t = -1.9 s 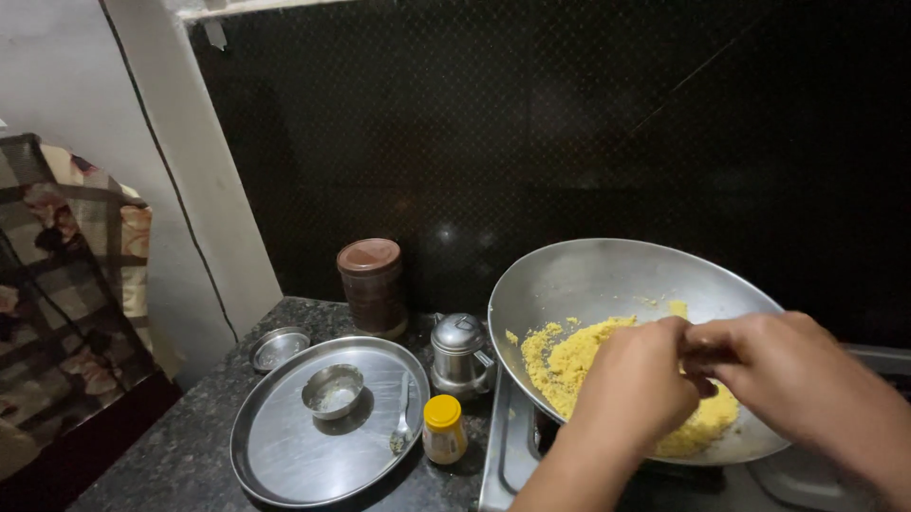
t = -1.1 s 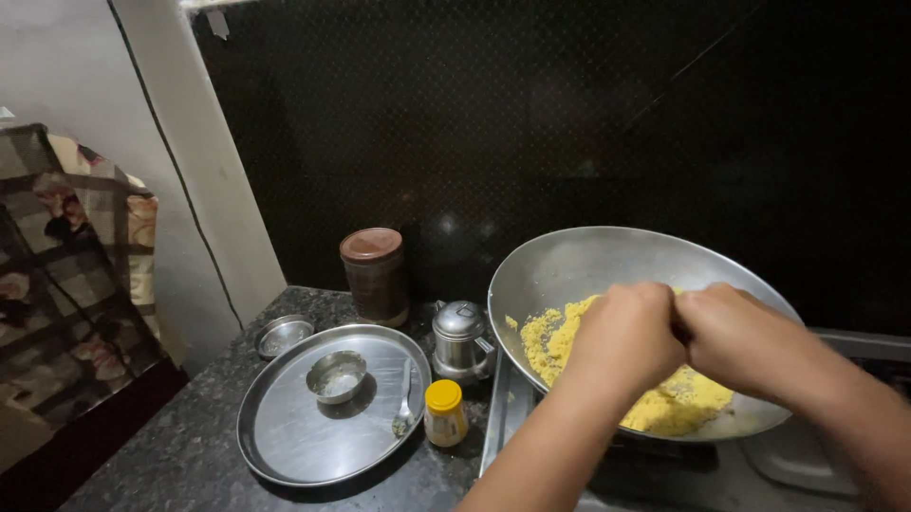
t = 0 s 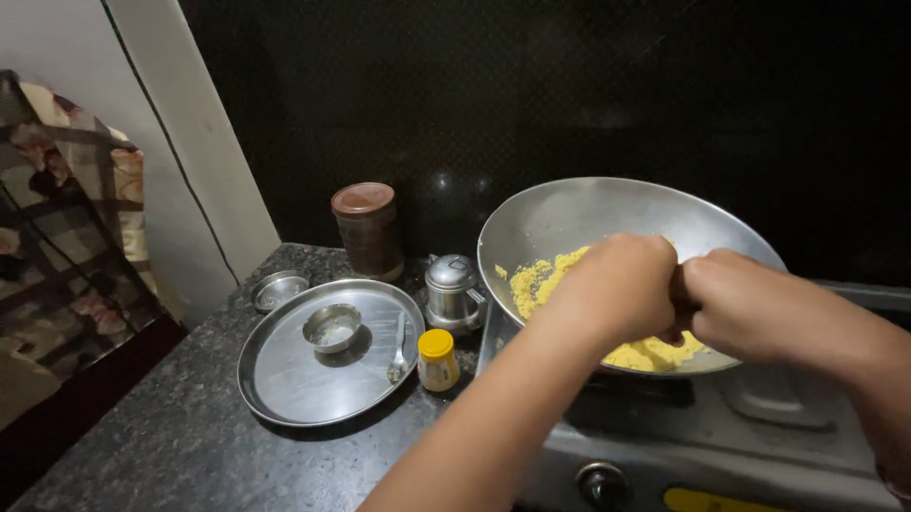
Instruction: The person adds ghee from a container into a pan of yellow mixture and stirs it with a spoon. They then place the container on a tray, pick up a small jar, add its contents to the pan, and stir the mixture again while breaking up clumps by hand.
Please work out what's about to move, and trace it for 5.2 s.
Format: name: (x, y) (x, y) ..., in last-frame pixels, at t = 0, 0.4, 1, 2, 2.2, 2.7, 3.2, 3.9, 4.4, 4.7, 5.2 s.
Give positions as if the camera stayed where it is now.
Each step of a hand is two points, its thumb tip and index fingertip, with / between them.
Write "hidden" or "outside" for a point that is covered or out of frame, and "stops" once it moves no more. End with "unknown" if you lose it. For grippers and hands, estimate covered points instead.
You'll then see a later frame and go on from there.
steel stirring spoon: hidden hidden hidden hidden hidden hidden (660, 296) (624, 305) (726, 321) (657, 242) (714, 309)
large metal wok: (633, 276) (633, 276) (633, 276) (633, 276) (633, 276) (633, 276) (633, 276) (647, 280) stops
crumbly yellow mixture: (598, 313) (580, 298) (595, 314) (589, 294) (595, 307) (598, 303) (632, 342) (631, 324) (645, 328) (634, 320) (634, 324)
left hand: (669, 331)/(660, 300) (655, 330)/(644, 295) (625, 284)/(623, 278) (665, 310)/(655, 304) (653, 296)/(651, 288) (656, 305)/(647, 291) (647, 230)/(620, 233) (556, 194)/(554, 212) (548, 184)/(553, 226) (548, 170)/(564, 203) (553, 165)/(569, 202)
right hand: (696, 321)/(674, 330) (692, 323)/(672, 326) (645, 294)/(644, 295) (681, 318)/(673, 324) (655, 318)/(656, 313) (678, 314)/(671, 317) (742, 295)/(683, 286) (659, 302)/(660, 318) (770, 308)/(765, 309) (693, 251)/(687, 239) (766, 288)/(727, 299)

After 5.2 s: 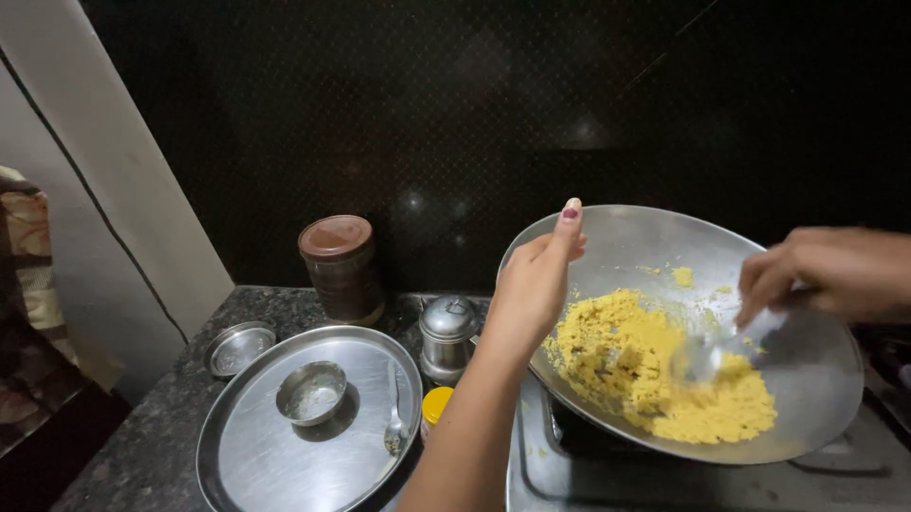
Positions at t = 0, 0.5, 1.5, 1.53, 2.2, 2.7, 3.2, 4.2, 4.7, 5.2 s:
steel stirring spoon: (729, 343) (740, 384) (673, 276) (657, 278) (767, 319) (638, 301) (706, 316) (638, 337) (730, 346) (656, 309)
crumbly yellow mixture: (652, 367) (658, 369) (645, 354) (645, 354) (645, 359) (636, 352) (637, 349) (636, 359) (631, 351) (631, 343)
right hand: (782, 319)/(742, 332) (779, 369)/(767, 371) (726, 288)/(711, 281) (709, 290)/(693, 280) (806, 293)/(787, 297) (671, 310)/(667, 323) (751, 318)/(743, 313) (691, 325)/(657, 316) (770, 339)/(749, 333) (684, 309)/(685, 326)

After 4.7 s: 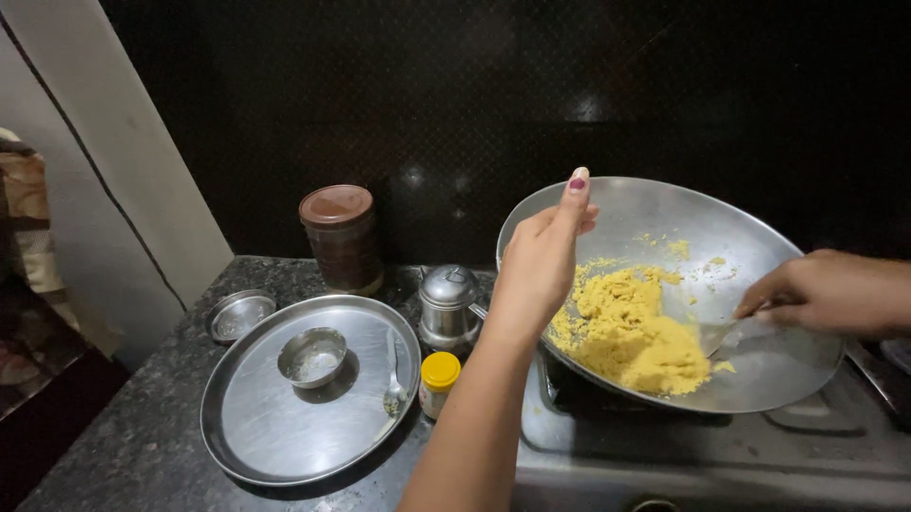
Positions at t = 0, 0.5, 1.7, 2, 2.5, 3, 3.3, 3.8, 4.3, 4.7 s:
steel stirring spoon: (729, 326) (658, 289) (610, 313) (636, 267) (724, 279) (608, 286) (678, 300) (647, 285) (671, 306) (666, 311)
crumbly yellow mixture: (631, 330) (631, 322) (617, 308) (621, 307) (630, 311) (625, 326) (633, 324) stops
left hand: (578, 181)/(587, 216) (579, 180)/(589, 216) (574, 185)/(584, 219) (570, 180)/(581, 212) (584, 180)/(589, 215) (582, 184)/(588, 219) (580, 187)/(590, 220) (589, 192)/(597, 225) (599, 191)/(605, 223) (596, 193)/(604, 228)
right hand: (769, 319)/(749, 313) (685, 289)/(685, 306) (650, 320)/(640, 323) (680, 262)/(667, 266) (754, 286)/(754, 280) (666, 300)/(620, 290) (755, 306)/(725, 295) (660, 288)/(662, 278) (705, 312)/(696, 301) (683, 312)/(692, 303)

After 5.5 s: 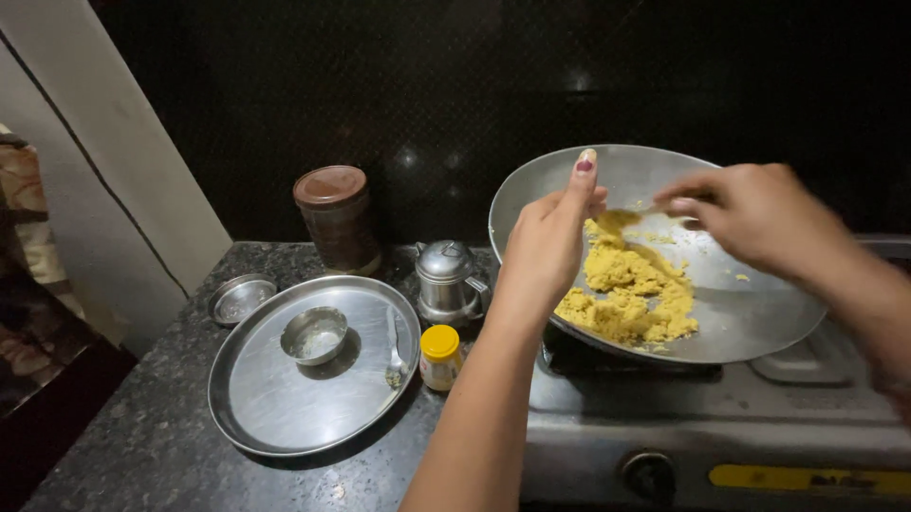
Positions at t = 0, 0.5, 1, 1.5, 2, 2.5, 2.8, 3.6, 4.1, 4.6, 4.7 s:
steel stirring spoon: (643, 213) (637, 297) (668, 284) (614, 241) (671, 290) (650, 246) (730, 282) (634, 257) (652, 230) (629, 279) (678, 294)
left hand: (584, 162)/(596, 200) (566, 156)/(584, 192) (570, 164)/(586, 196) (581, 166)/(592, 202) (579, 171)/(590, 204) (581, 167)/(592, 205) (590, 170)/(598, 207) (583, 170)/(593, 204) stops
right hand: (673, 212)/(665, 203) (721, 296)/(682, 290) (716, 286)/(699, 281) (660, 247)/(646, 237) (711, 290)/(702, 280) (696, 243)/(675, 234) (799, 244)/(780, 246) (657, 241)/(657, 239) (687, 210)/(689, 203) (686, 264)/(673, 265) (758, 268)/(732, 264)

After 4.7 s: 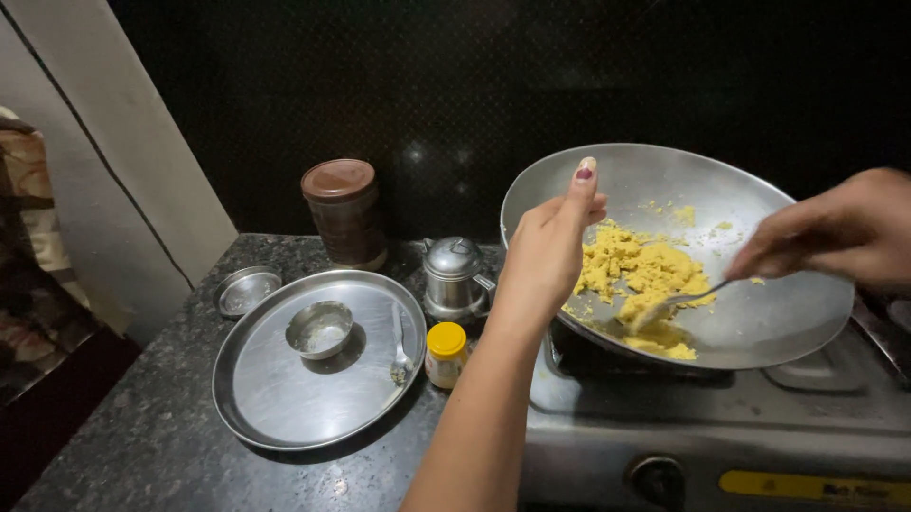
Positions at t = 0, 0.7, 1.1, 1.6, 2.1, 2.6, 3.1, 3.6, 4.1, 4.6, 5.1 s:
steel stirring spoon: (686, 297) (677, 196) (643, 284) (688, 285) hidden hidden hidden hidden (712, 290) (698, 228) (740, 264)
large metal wok: (678, 256) (680, 257) (679, 256) (676, 255) (674, 253) (674, 253) (674, 253) (674, 253) (674, 253) (697, 261) (694, 258)
crumbly yellow mixture: (639, 280) (642, 276) (639, 281) (648, 281) (674, 327) (674, 327) (674, 327) (674, 327) (659, 300) stops
left hand: (584, 169)/(595, 204) (580, 167)/(594, 200) (571, 165)/(587, 200) (607, 179)/(613, 210) (729, 200)/(737, 181) (727, 191)/(727, 188) (719, 192)/(722, 190) (714, 193)/(719, 189) (650, 182)/(640, 191) (559, 175)/(567, 186) (563, 184)/(571, 193)
right hand: (768, 273)/(741, 268) (709, 181)/(707, 179) (700, 265)/(692, 264) (703, 263)/(716, 260) (701, 254)/(721, 269) (713, 250)/(712, 266) (708, 244)/(706, 249) (696, 242)/(699, 254) (788, 269)/(766, 265) (756, 237)/(710, 229) (784, 254)/(745, 258)

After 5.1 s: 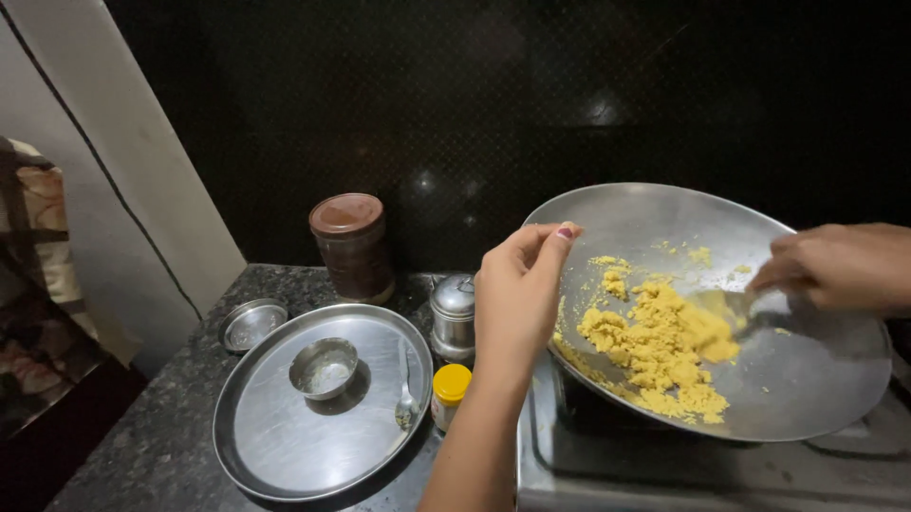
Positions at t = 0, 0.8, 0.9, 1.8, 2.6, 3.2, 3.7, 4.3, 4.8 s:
steel stirring spoon: (749, 302) (639, 280) (657, 313) (603, 312) (667, 294) (639, 333) (684, 327) (629, 306) (738, 268)
large metal wok: (703, 311) (702, 307) (701, 309) (703, 312) (697, 310) (685, 310) (682, 307) (682, 306) (690, 306)
crumbly yellow mixture: (659, 338) (643, 331) (641, 330) (649, 346) (649, 343) (634, 329) (632, 319) (643, 328) (644, 321)
left hand: (566, 227)/(574, 235) (547, 226)/(555, 228) (551, 227)/(564, 227) (541, 225)/(559, 225) (550, 226)/(565, 227) (553, 230)/(569, 227) stops
right hand: (794, 292)/(753, 294) (685, 281)/(670, 280) (692, 311)/(679, 305) (679, 307)/(636, 310) (712, 282)/(683, 279) (673, 330)/(683, 342) (719, 328)/(709, 324) (662, 310)/(644, 301) (765, 272)/(760, 264)

